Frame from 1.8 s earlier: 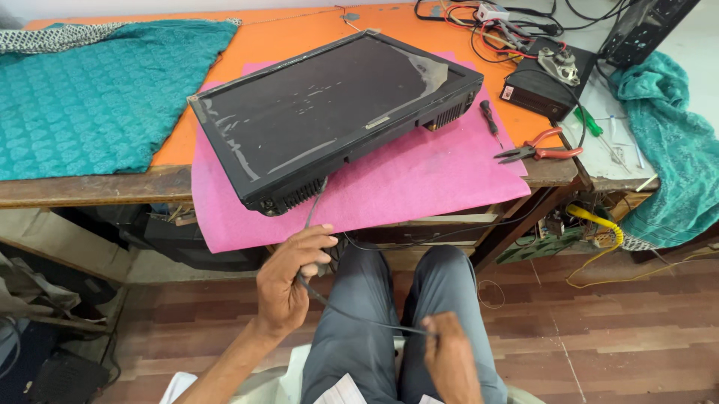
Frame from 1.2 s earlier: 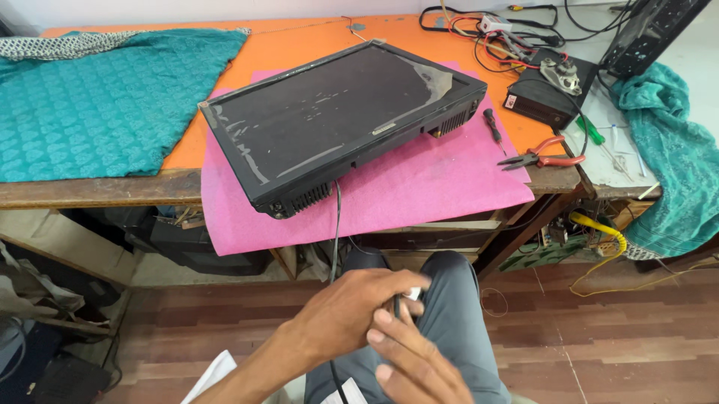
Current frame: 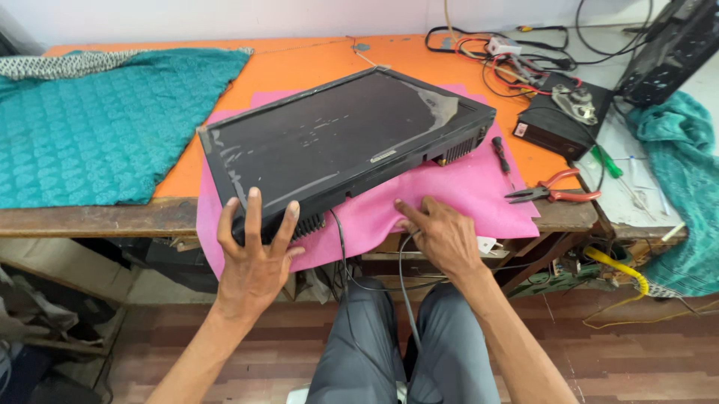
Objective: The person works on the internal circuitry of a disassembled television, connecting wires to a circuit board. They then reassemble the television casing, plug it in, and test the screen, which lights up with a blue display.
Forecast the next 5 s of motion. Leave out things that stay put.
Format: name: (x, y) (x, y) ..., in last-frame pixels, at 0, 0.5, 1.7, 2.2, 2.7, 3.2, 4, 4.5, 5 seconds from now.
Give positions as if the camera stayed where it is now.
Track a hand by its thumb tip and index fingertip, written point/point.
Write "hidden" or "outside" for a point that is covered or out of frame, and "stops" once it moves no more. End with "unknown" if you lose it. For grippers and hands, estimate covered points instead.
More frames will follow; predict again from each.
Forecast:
black flat-screen television: (343, 144) (341, 107) (334, 114) stops
power cord with white plug: (485, 245) (466, 193) (328, 300) (266, 247) (267, 238) (272, 234) (258, 238) stops
pink foam sheet: (393, 196) (357, 171) (362, 189) stops
left hand: (302, 248)/(297, 208) (251, 190)/(254, 149) (325, 302)/(344, 303) (267, 241)/(281, 248) (267, 230)/(282, 240) (255, 223)/(280, 233) (212, 249)/(225, 276) (211, 123)/(241, 134) (229, 135)/(248, 138)
right hand: (404, 219)/(398, 197) (384, 176)/(388, 165) (293, 387)/(257, 385) (345, 368)/(304, 340) (369, 337)/(337, 316) (403, 310)/(383, 283) (442, 238)/(445, 214) (468, 109)/(489, 118) (473, 116)/(463, 127)

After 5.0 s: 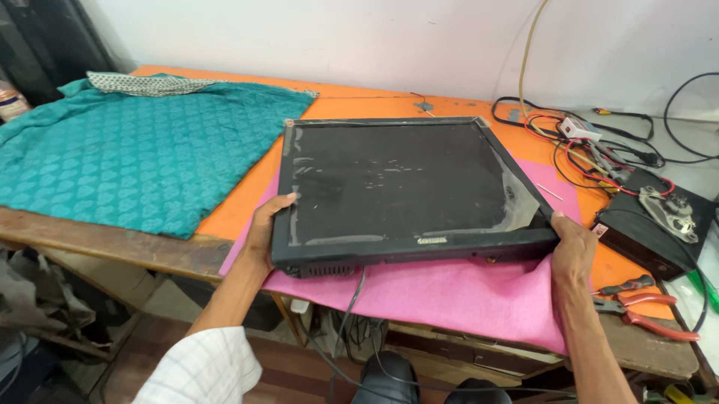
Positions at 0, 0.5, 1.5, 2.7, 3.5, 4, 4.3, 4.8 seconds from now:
black flat-screen television: (407, 186) (411, 186) (414, 181) (414, 163) (420, 147) (420, 151) (419, 156) (415, 166)
left hand: (292, 193)/(310, 197) (292, 200)/(307, 199) (288, 198)/(302, 196) (277, 202)/(287, 184) (272, 212)/(282, 187) (268, 218)/(281, 191) (267, 222)/(283, 193) (272, 214)/(286, 190)
right hand: (560, 212)/(544, 220) (561, 220)/(546, 218) (559, 221)/(552, 208) (568, 223)/(562, 203) (575, 228)/(575, 196) (574, 231)/(575, 199) (570, 232)/(572, 201) (558, 219)/(550, 204)

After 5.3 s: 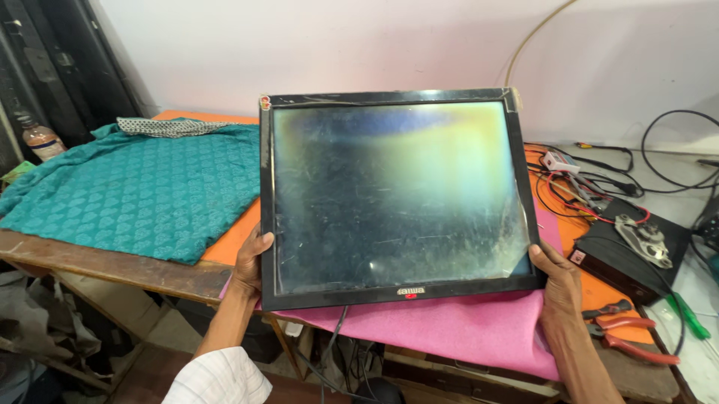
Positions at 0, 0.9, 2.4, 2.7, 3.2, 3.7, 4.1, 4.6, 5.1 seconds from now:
black flat-screen television: (398, 196) (396, 206) (394, 214) (393, 213) (393, 213) (397, 224) (403, 230) (402, 225) (417, 151)
left hand: (270, 233)/(283, 220) (280, 226)/(293, 218) (285, 221)/(301, 225) (285, 221)/(300, 225) (284, 219)/(299, 221) (287, 234)/(302, 236) (295, 215)/(308, 221) (284, 193)/(301, 202) (260, 155)/(273, 173)
right hand: (532, 249)/(528, 235) (530, 249)/(524, 243) (523, 245)/(520, 243) (523, 245)/(520, 242) (523, 247)/(522, 244) (507, 215)/(500, 238) (501, 209)/(494, 231) (517, 196)/(520, 229) (566, 176)/(548, 194)

